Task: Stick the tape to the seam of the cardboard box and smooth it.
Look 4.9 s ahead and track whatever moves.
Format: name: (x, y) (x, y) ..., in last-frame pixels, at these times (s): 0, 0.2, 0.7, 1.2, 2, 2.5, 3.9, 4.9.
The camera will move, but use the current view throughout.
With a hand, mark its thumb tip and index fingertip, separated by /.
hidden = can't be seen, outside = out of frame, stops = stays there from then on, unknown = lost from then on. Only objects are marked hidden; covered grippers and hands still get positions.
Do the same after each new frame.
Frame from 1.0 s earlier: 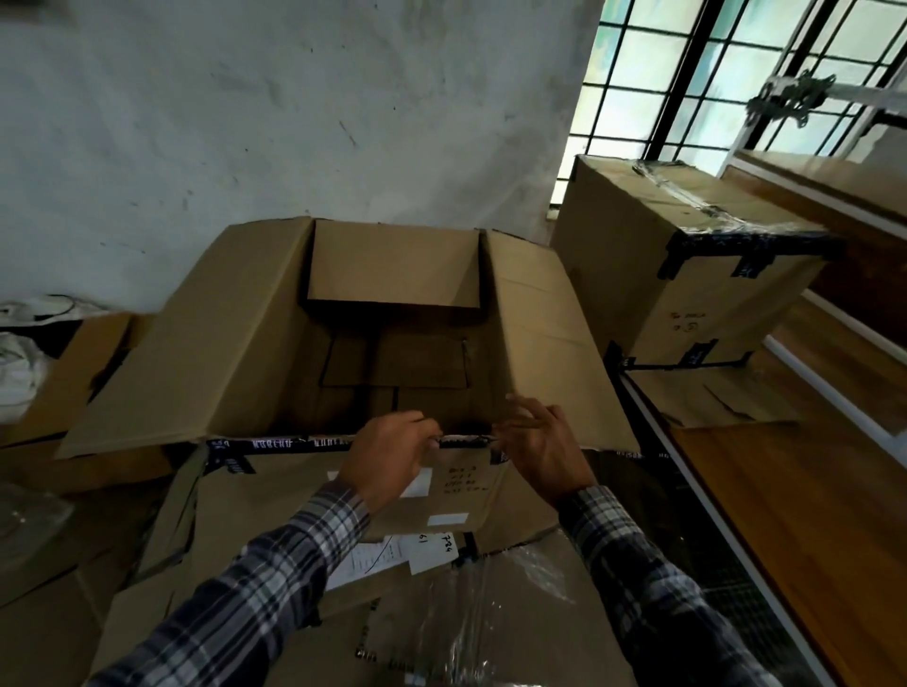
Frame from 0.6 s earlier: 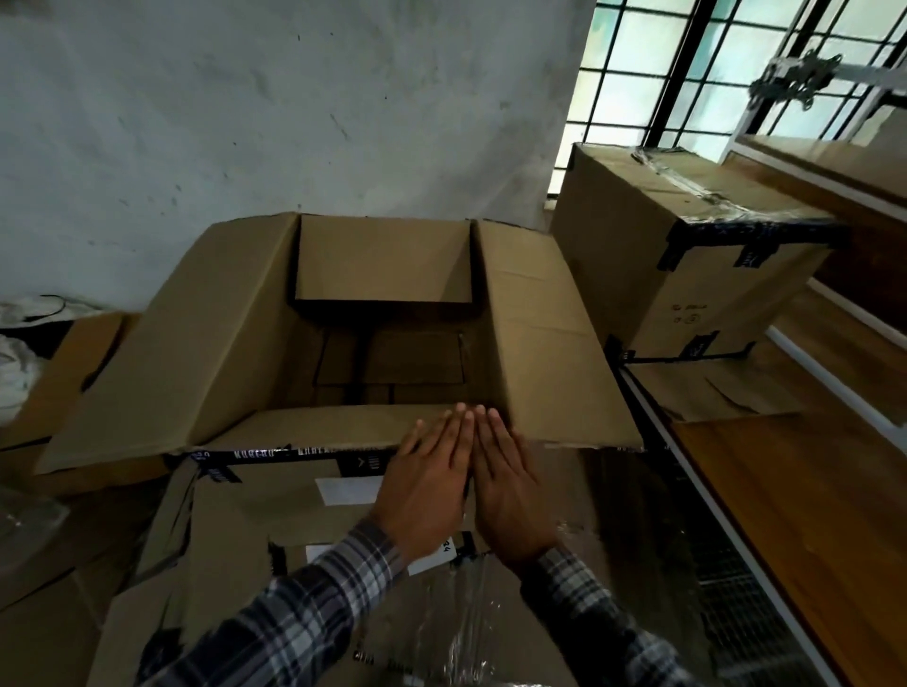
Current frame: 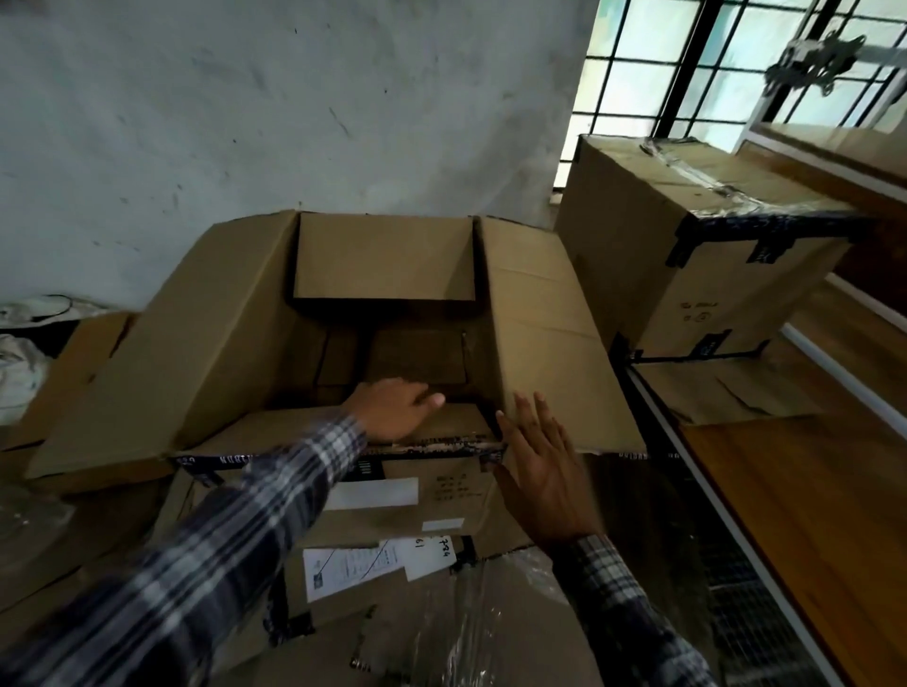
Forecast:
large cardboard box with black printed tape: (380, 375) (384, 377) (390, 379) (386, 391) (380, 392) (377, 392) (357, 394) (367, 382)
left hand: (440, 395)/(423, 384) (446, 393)/(424, 392) (420, 309)/(413, 307) (428, 307)/(415, 294) (426, 302)/(407, 292) (375, 368)/(370, 326) (190, 501)/(209, 434) (355, 464)/(351, 418)
right hand: (500, 458)/(508, 409) (508, 469)/(510, 416) (507, 465)/(511, 415) (506, 463)/(509, 424) (499, 458)/(501, 420) (500, 449)/(495, 422) (520, 437)/(518, 394) (411, 470)/(377, 428)

